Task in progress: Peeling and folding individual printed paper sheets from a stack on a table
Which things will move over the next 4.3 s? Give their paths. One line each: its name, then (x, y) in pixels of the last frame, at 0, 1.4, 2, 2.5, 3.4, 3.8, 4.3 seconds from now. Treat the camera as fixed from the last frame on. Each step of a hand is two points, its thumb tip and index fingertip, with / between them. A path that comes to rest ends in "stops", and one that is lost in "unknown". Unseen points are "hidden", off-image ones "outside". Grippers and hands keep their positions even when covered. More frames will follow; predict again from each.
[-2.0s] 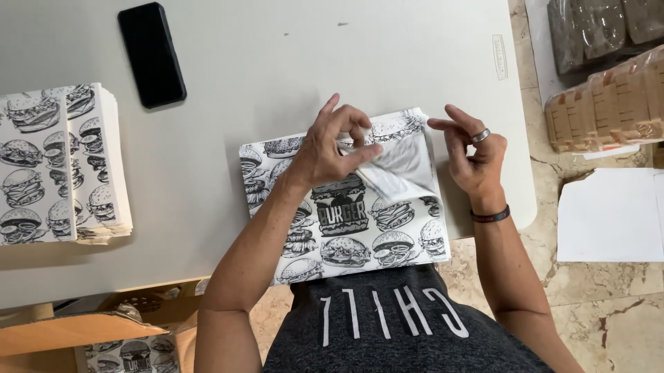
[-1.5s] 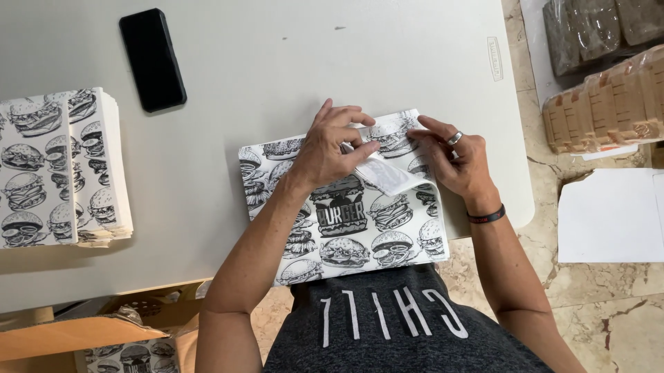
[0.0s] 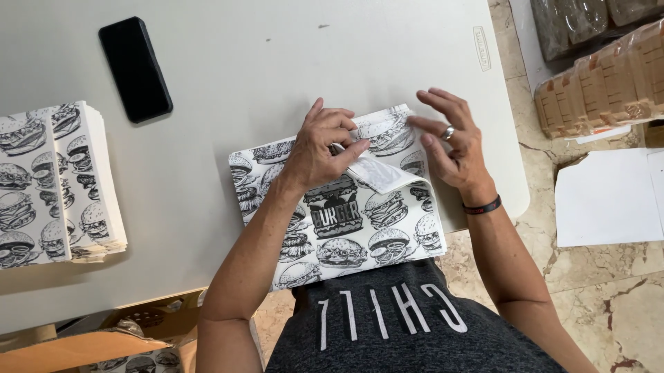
left hand: (369, 145)/(350, 156) (367, 141)/(349, 159) (362, 130)/(352, 147) (367, 137)/(348, 156) (363, 136)/(345, 154) (367, 138)/(348, 155) (368, 150)/(362, 134)
right hand: (423, 135)/(408, 120) (413, 133)/(403, 110) (429, 124)/(420, 104) (414, 137)/(404, 117) (420, 132)/(411, 111) (432, 124)/(427, 102) (439, 120)/(435, 99)

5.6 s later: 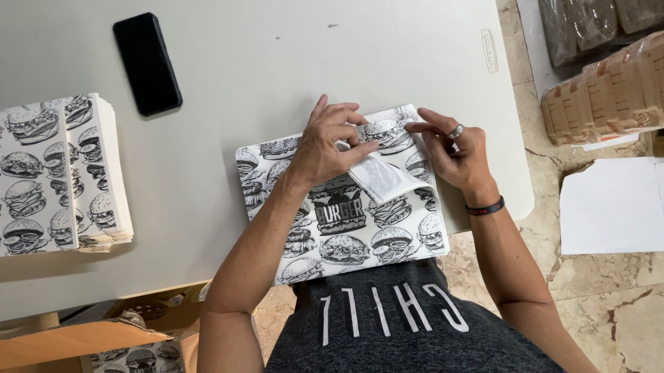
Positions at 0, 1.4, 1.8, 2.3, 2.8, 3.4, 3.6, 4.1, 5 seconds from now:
right hand: (423, 133)/(415, 110) (421, 135)/(421, 109) (417, 148)/(427, 110) (437, 125)/(431, 104) (420, 135)/(410, 115) (426, 126)/(419, 106) (427, 126)/(418, 107) (421, 134)/(412, 114) (419, 135)/(410, 115)

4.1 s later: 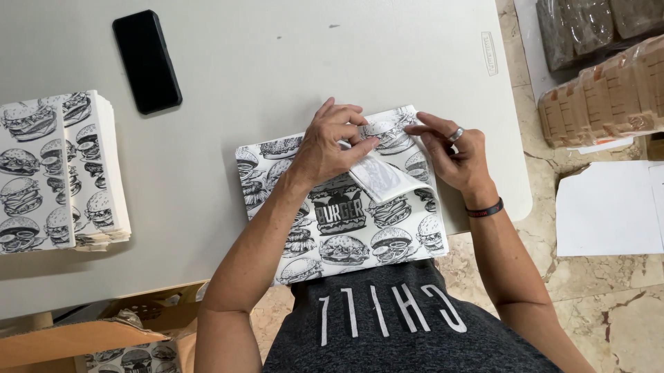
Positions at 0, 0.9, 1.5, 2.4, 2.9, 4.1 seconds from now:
right hand: (422, 135)/(414, 115) (420, 137)/(411, 117) (426, 131)/(419, 110) (426, 131)/(417, 111) (437, 127)/(430, 105) (419, 134)/(407, 115)

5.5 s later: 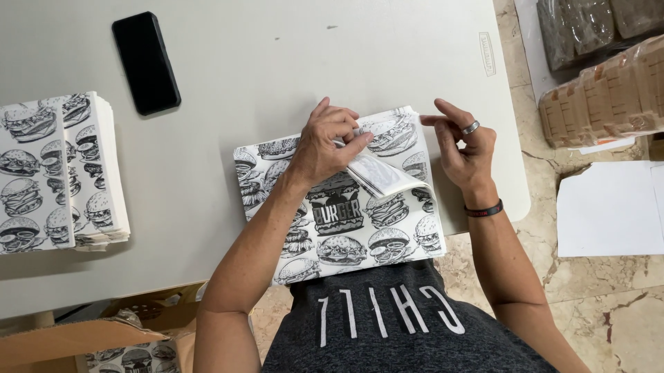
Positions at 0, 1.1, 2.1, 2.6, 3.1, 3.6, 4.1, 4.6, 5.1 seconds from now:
left hand: (370, 137)/(348, 153) (367, 129)/(355, 142) (370, 135)/(350, 151) (371, 134)/(351, 152) (368, 125)/(357, 136) (372, 135)/(348, 152) (371, 130)/(355, 139) (372, 136)/(351, 152) (372, 138)/(352, 151)
right hand: (440, 123)/(434, 102) (433, 124)/(425, 104) (418, 132)/(409, 114) (426, 128)/(416, 109) (437, 123)/(429, 103) (420, 131)/(410, 111) (429, 121)/(420, 104) (424, 128)/(414, 110) (417, 139)/(424, 104)

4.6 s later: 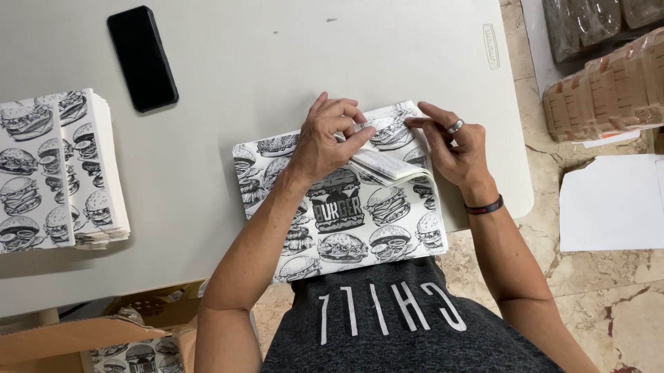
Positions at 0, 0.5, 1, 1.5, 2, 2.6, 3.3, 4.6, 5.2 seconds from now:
left hand: (373, 132)/(351, 148) (372, 134)/(353, 148) (373, 136)/(373, 126) (363, 140)/(363, 139) (362, 134)/(371, 122) (373, 132)/(359, 154) (368, 127)/(354, 152) (369, 131)/(346, 147) (373, 124)/(353, 145)
right hand: (426, 124)/(416, 105) (419, 135)/(426, 99) (409, 141)/(427, 94) (419, 132)/(429, 94) (420, 150)/(418, 118) (428, 125)/(420, 100) (423, 123)/(416, 103) (442, 118)/(436, 95) (425, 119)/(415, 99)

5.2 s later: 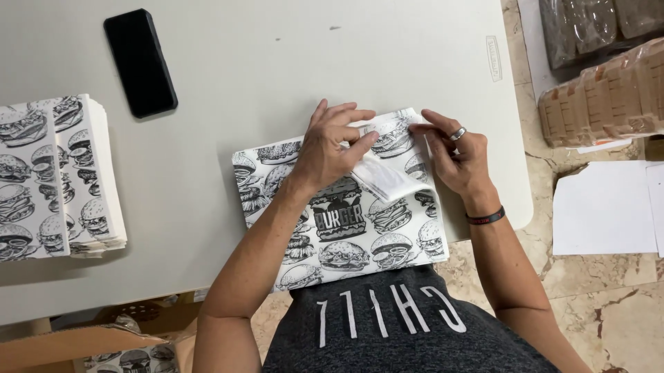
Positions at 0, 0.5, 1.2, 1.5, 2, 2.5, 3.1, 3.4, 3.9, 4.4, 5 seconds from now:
left hand: (378, 137)/(357, 157) (378, 143)/(355, 162) (379, 146)/(360, 162) (378, 146)/(358, 155) (379, 144)/(359, 160) (375, 137)/(365, 148) (377, 136)/(366, 146) (380, 141)/(360, 161) (377, 142)/(356, 162) (378, 142)/(365, 150) (376, 142)/(358, 161)
right hand: (429, 133)/(420, 113) (427, 140)/(417, 122) (426, 139)/(417, 117) (438, 136)/(430, 114) (425, 142)/(413, 122) (440, 134)/(432, 113) (443, 135)/(435, 113) (428, 143)/(416, 120) (442, 137)/(435, 114) (436, 135)/(426, 116) (448, 133)/(440, 112)

